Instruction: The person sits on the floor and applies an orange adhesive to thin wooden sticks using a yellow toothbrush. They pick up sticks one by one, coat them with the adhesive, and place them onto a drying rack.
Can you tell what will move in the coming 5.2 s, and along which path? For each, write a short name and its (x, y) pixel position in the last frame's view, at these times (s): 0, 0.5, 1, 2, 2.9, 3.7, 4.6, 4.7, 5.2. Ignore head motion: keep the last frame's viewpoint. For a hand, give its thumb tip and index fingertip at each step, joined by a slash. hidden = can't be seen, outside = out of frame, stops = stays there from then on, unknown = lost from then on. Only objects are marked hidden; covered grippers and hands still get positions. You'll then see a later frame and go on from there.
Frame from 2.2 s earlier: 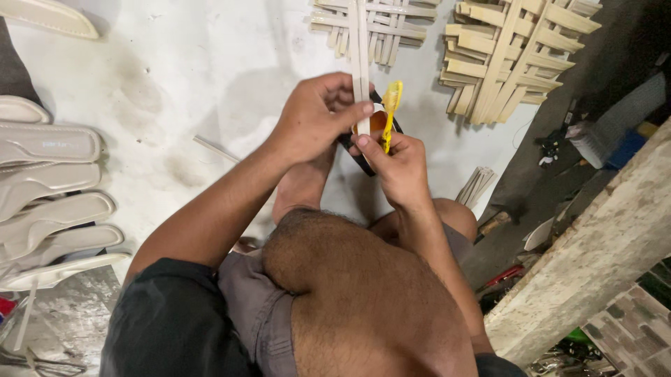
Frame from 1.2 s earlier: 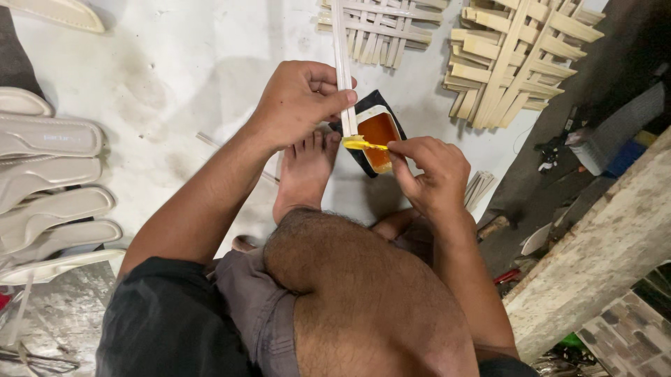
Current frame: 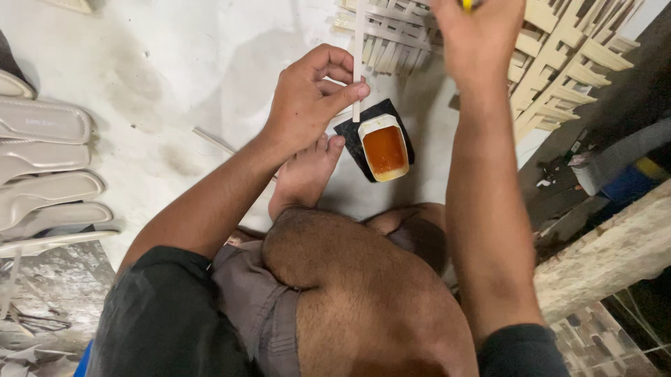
yellow toothbrush: (467, 4) (434, 44) (467, 21) (403, 114) (397, 140) (392, 128) (435, 23) (436, 21) (393, 114)
thin pale stick: (359, 58) (372, 61) (422, 44) (425, 39) (425, 39) (425, 39) hidden hidden hidden
thin pale stick: hidden hidden hidden (330, 140) (351, 76) (288, 68) (408, 34) (407, 26) (398, 33)
pair of thin pale sticks: (229, 149) (229, 149) (229, 149) (229, 149) (229, 149) (229, 149) (237, 154) (238, 156) (252, 172)
left hand: (364, 89)/(354, 71) (371, 101)/(365, 84) (332, 132)/(331, 115) (358, 125)/(364, 114) (368, 99)/(369, 86) (352, 87)/(346, 84) (247, 160)/(254, 149) (246, 159)/(251, 153) (256, 176)/(257, 168)
right hand: outside (388, 62)/(397, 51) (434, 19)/(442, 17) (412, 129)/(415, 119) (369, 150)/(372, 144) (402, 142)/(405, 131) (414, 25)/(422, 20) (412, 21)/(423, 19) (382, 121)/(388, 118)

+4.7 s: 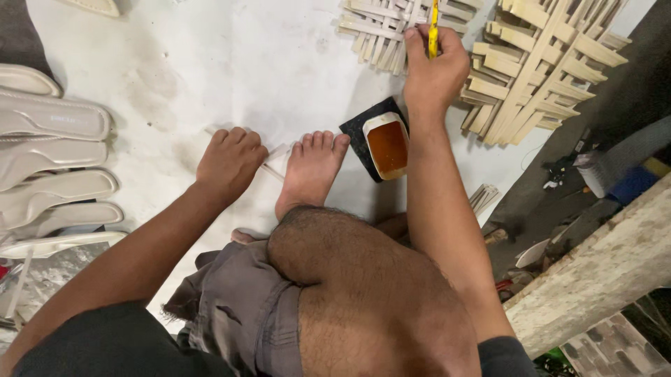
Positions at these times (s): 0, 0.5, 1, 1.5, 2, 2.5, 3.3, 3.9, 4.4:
yellow toothbrush: (434, 28) (395, 116) (403, 121) (415, 122) (440, 119) (398, 133) (385, 151) (413, 147) (416, 176)
pair of thin pale sticks: (245, 156) (258, 172) (336, 149) (352, 164) (364, 173) (324, 176) (364, 116) (386, 90) (371, 81)
left hand: (252, 161)/(257, 155) (262, 178)/(263, 170) (339, 144)/(342, 132) (365, 148)/(369, 133) (377, 158)/(378, 145) (350, 144)/(354, 125) (366, 86)/(366, 70) (378, 127)/(373, 121) (365, 114)/(361, 109)
right hand: (412, 29)/(422, 27) (384, 122)/(390, 120) (361, 136)/(362, 125) (381, 131)/(384, 127) (388, 136)/(399, 126) (412, 143)/(412, 131) (366, 163)/(367, 151) (411, 161)/(404, 155) (416, 193)/(418, 184)

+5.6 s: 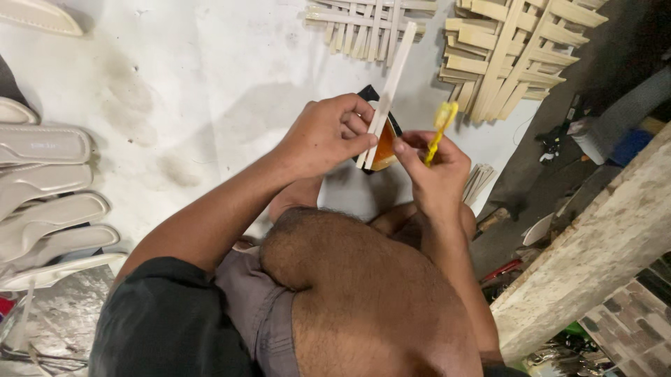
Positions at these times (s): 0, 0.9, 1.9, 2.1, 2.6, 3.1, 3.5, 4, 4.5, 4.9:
yellow toothbrush: (436, 138) outside (417, 184) (414, 185) (416, 198) (454, 213) (404, 229) (392, 274) stops
pair of thin pale sticks: (387, 96) (385, 8) hidden hidden hidden hidden hidden hidden hidden hidden
bundle of thin pale sticks: (478, 184) (478, 184) (478, 184) (478, 184) (478, 184) (478, 184) (478, 184) (403, 77) (377, 121) (222, 312)
left hand: (373, 141)/(368, 124) (361, 24)/(346, 15) (330, 156)/(333, 145) (333, 153)/(332, 145) (360, 211)/(359, 200) (466, 302)/(471, 281) outside outside/(107, 375) outside/(223, 357) (269, 333)/(222, 292)
right hand: (398, 147)/(405, 138) (417, 12)/(426, 6) (412, 180)/(419, 173) (405, 180)/(412, 172) (398, 180)/(403, 174) (427, 189)/(434, 186) (364, 177)/(372, 160) (421, 124)/(446, 100) (411, 208)/(416, 180) (356, 191)/(354, 174)

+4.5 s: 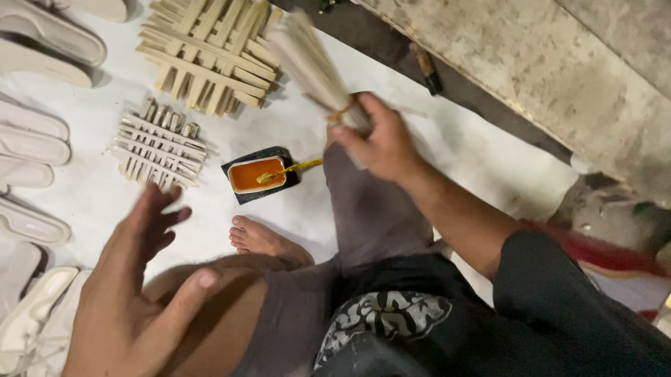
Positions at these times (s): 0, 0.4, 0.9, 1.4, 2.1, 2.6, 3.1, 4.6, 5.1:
yellow toothbrush: (291, 169) (291, 169) (291, 169) (291, 169) (401, 146) (418, 120) (433, 144) (425, 119) (429, 119)
bundle of thin pale sticks: (323, 86) (120, 157) (223, 215) (247, 134) stops
thin pale stick: (407, 111) (407, 111) (451, 129) (375, 124) (367, 131) (364, 129) (367, 124) (366, 94) (357, 73)
left hand: (196, 283)/(138, 210) (128, 141)/(102, 121) (234, 205)/(223, 203) (333, 133)/(334, 101) (377, 119)/(379, 115) (371, 113)/(369, 110) (372, 115)/(371, 112) (381, 125)/(376, 119) (378, 101)/(367, 97)
right hand: (335, 129)/(339, 107) (292, 130)/(287, 115) (454, 134)/(456, 127) (379, 137)/(379, 132) (392, 156)/(396, 147) (406, 135)/(407, 119) (421, 162)/(420, 151) (391, 142)/(395, 133) (411, 142)/(415, 132)

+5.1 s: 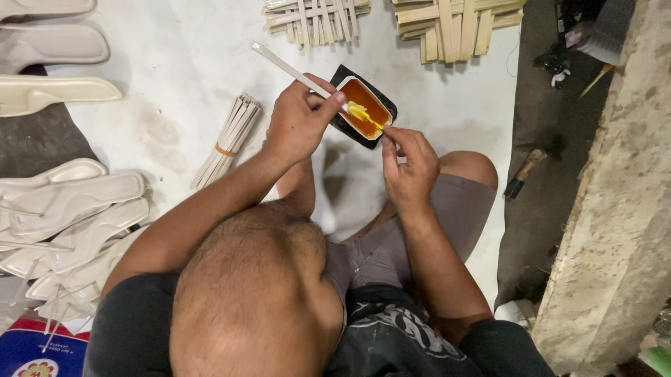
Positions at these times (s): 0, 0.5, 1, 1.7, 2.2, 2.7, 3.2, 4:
yellow toothbrush: (377, 126) (385, 122) (403, 112) (560, 40) (427, 77) (372, 130) (321, 167) (149, 288)
bundle of thin pale sticks: (228, 142) (228, 142) (228, 142) (228, 142) (228, 142) (214, 144) (192, 182) (190, 290)
thin pale stick: (300, 78) (318, 74) (463, 104) (579, 35) outside stops
left hand: (342, 97)/(332, 92) (343, 101)/(334, 90) (372, 151)/(378, 93) (354, 135)/(344, 109) (371, 130)/(375, 106) (230, 152)/(204, 136) (210, 179)/(183, 167) (220, 287)/(207, 277)
right hand: (384, 137)/(387, 127) (392, 135)/(394, 125) (382, 128)/(386, 118) (534, 44)/(542, 49) (400, 87)/(418, 78) (378, 143)/(383, 132) (267, 189)/(275, 130) (208, 254)/(208, 244)

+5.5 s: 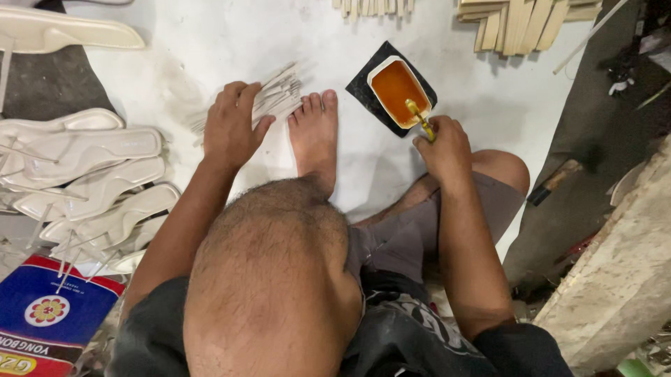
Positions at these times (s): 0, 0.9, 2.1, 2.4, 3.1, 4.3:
yellow toothbrush: (423, 121) (390, 121) (406, 109) (396, 142) (375, 141) (348, 145)
bundle of thin pale sticks: (250, 103) (231, 121) stops
pair of thin pale sticks: hidden (342, 130) (321, 146) (295, 140) (303, 162) (315, 90)
left hand: (269, 121)/(256, 90) (339, 141)/(340, 131) (344, 134)/(347, 120) (318, 124)/(319, 117) (333, 147)/(338, 137) (312, 54)/(309, 42)
right hand: (418, 140)/(432, 124) (350, 136)/(351, 131) (390, 131)/(396, 120) (404, 151)/(405, 139) (382, 154)/(386, 141) (331, 162)/(329, 160)

